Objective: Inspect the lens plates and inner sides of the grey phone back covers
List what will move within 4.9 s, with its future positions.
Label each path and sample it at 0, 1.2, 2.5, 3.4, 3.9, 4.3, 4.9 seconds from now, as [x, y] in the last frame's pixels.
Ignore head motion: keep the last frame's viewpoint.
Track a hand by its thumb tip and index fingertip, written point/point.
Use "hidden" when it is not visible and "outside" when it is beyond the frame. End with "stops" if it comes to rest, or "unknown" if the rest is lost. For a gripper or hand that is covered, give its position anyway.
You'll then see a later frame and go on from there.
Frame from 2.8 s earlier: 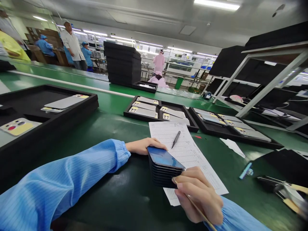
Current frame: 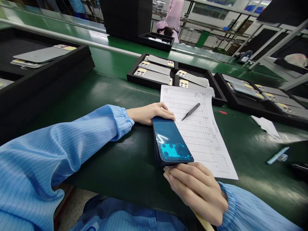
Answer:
stack of grey phone back covers with blue inner sides: [171, 142] [172, 144] [174, 142] [176, 128] stops
flat pointed wooden stick: [193, 208] [186, 202] [195, 202] [179, 195] [186, 157] [184, 154] [187, 158]
left hand: [162, 124]/[177, 122] [165, 126]/[178, 123] [164, 125]/[178, 121] [162, 116]/[173, 110] stops
right hand: [168, 176]/[171, 182] [166, 177]/[167, 179] [169, 184]/[171, 191] [162, 178]/[163, 186] [169, 162]/[169, 172] [168, 159]/[165, 169] [170, 162]/[165, 168]

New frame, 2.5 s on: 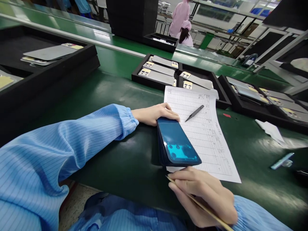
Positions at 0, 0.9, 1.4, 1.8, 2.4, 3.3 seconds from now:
stack of grey phone back covers with blue inner sides: [177, 143] [179, 129] stops
flat pointed wooden stick: [200, 204] [183, 196] [190, 159] [188, 155] [192, 159] [201, 171]
left hand: [168, 125]/[182, 123] [166, 116]/[177, 111] stops
right hand: [173, 184]/[176, 191] [165, 178]/[166, 187] [173, 163]/[173, 172] [173, 159]/[169, 169] [174, 162]/[169, 169] [174, 172]/[171, 174]

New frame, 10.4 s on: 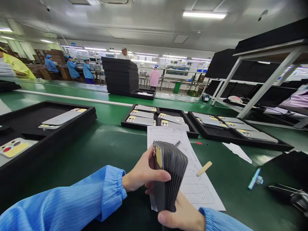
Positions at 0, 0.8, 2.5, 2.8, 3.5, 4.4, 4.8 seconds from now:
stack of grey phone back covers with blue inner sides: [167, 178] [169, 182] [176, 197] [164, 166] [159, 179] [158, 181] [151, 195]
left hand: [171, 175]/[168, 152] [167, 161]/[163, 159] [173, 222]/[181, 171] [175, 193]/[166, 155] [165, 163]/[173, 165] [155, 170]/[165, 176] [145, 187]/[161, 182]
right hand: [160, 219]/[150, 181] [174, 209]/[150, 193] unknown

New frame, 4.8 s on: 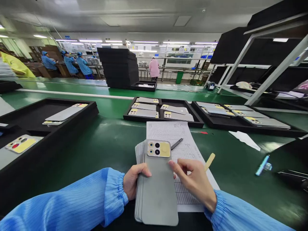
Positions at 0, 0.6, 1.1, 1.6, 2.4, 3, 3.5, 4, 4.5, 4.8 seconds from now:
stack of grey phone back covers with blue inner sides: [157, 184] [158, 200] [158, 203] [159, 203] [161, 201] [166, 192] [163, 196] [157, 199] [152, 199] [155, 201]
left hand: [150, 176]/[166, 171] [161, 194]/[172, 182] [163, 193]/[170, 185] [163, 195]/[169, 188] [163, 197]/[170, 189] [162, 193]/[164, 185] [163, 194]/[168, 187] [157, 193]/[166, 193] [154, 197]/[166, 194] [155, 198]/[168, 190]
right hand: [170, 163]/[182, 176] [166, 180]/[166, 159] [171, 172]/[162, 162] [171, 169]/[167, 169] [171, 169]/[167, 168] [175, 168]/[172, 175] [178, 170]/[173, 177] [176, 185]/[169, 189] [174, 178]/[173, 173] [174, 182]/[170, 182]

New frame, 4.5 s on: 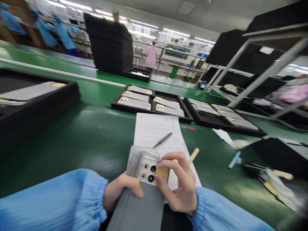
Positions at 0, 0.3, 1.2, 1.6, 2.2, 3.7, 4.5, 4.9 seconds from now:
stack of grey phone back covers with blue inner sides: [140, 196] [142, 198] [142, 198] [140, 200] [142, 200] [144, 198] [145, 198] [146, 199]
left hand: [142, 193]/[153, 189] [142, 195]/[156, 186] [139, 189]/[152, 188] [141, 192]/[153, 187] [142, 198]/[156, 190] [142, 185]/[154, 183] [140, 187]/[153, 184] [138, 191]/[154, 185]
right hand: [165, 175]/[164, 170] [164, 179]/[160, 180] [161, 181]/[157, 183] [162, 181]/[158, 182] [163, 177]/[163, 175] [159, 178]/[153, 177] [160, 173]/[156, 176] [163, 172]/[159, 175]

